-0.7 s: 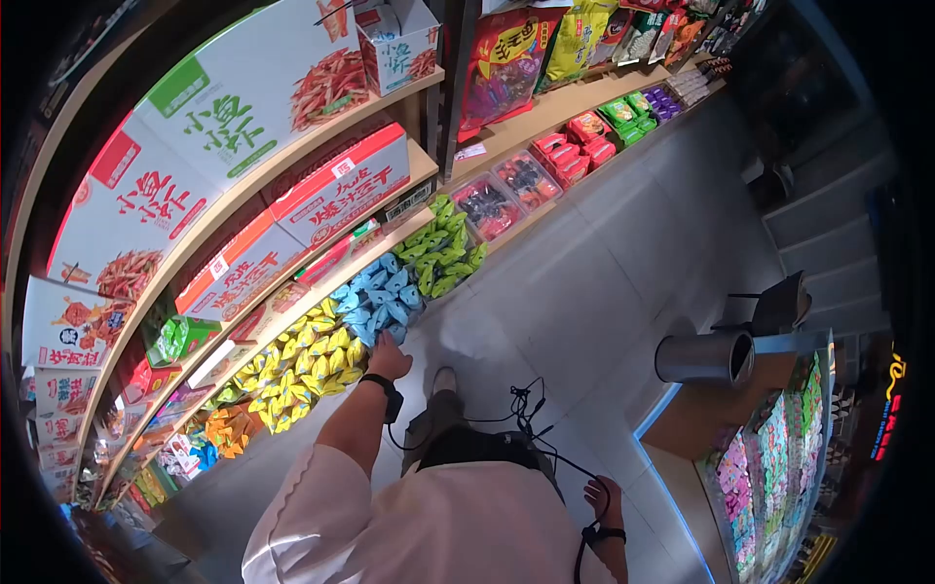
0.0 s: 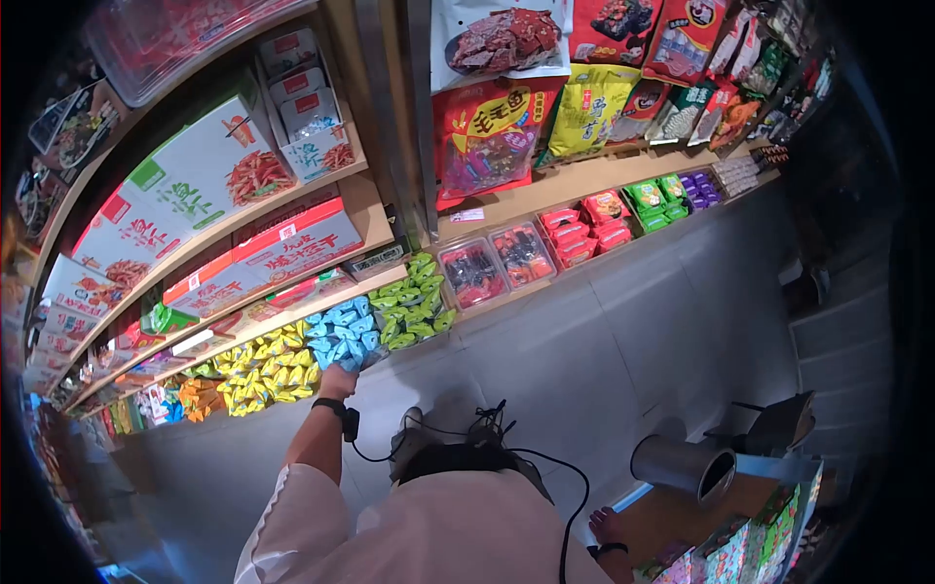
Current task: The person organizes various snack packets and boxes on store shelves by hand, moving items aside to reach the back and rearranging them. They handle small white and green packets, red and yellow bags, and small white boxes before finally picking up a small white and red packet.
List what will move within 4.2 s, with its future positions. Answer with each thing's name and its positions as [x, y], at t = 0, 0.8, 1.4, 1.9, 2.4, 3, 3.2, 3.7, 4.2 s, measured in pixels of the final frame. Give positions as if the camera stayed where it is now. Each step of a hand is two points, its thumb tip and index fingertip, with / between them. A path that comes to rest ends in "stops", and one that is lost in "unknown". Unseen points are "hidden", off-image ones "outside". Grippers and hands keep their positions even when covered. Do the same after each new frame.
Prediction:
left hand: [351, 373]/[344, 378] [228, 369]/[203, 357] [227, 279]/[213, 260] [234, 265]/[224, 248] [236, 270]/[227, 252] [259, 399]/[259, 392] [277, 395]/[273, 386] [296, 441]/[290, 434] [308, 435]/[301, 429]
right hand: [606, 509]/[601, 507] [447, 343]/[458, 309] [258, 271]/[266, 225] [266, 261]/[270, 229] [271, 266]/[271, 229] [291, 117]/[279, 84] [315, 128]/[298, 105] [322, 130]/[294, 98] [301, 87]/[297, 66]

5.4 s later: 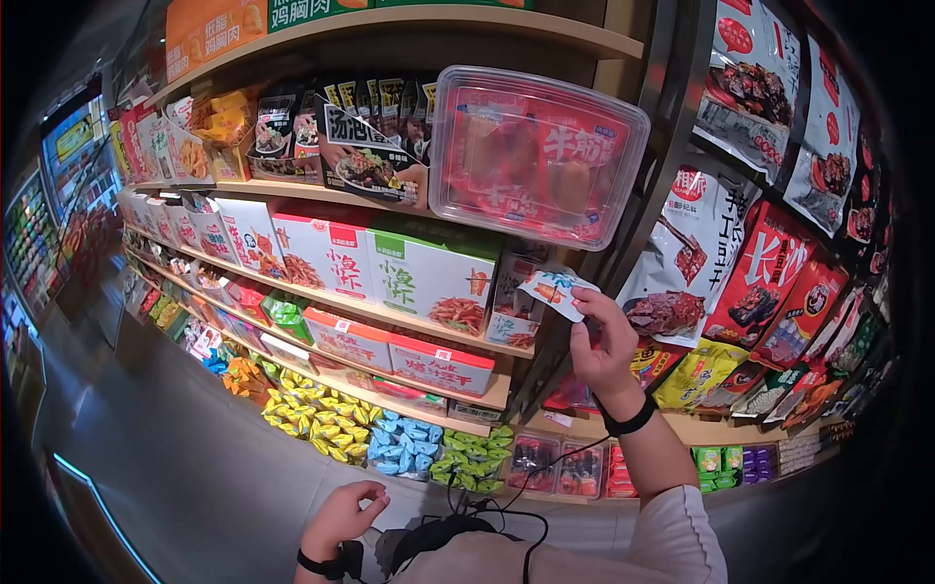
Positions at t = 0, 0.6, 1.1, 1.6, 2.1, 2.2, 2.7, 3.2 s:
small white and blue snack packet with red label: [558, 292] [522, 426] [521, 366] [535, 280] [522, 281] [521, 283] [518, 278] [506, 284]
left hand: [386, 500]/[380, 493] [504, 445]/[510, 442] [491, 419]/[497, 403] [410, 537]/[403, 521] [388, 554]/[374, 537] [390, 554]/[375, 536] [385, 549]/[377, 531] [347, 527]/[343, 519]
right hand: [577, 320]/[583, 307] [550, 411]/[545, 355] [534, 358]/[535, 319] [557, 267]/[566, 236] [537, 272]/[536, 247] [533, 278]/[526, 257] [533, 275]/[528, 241] [522, 388]/[524, 377]

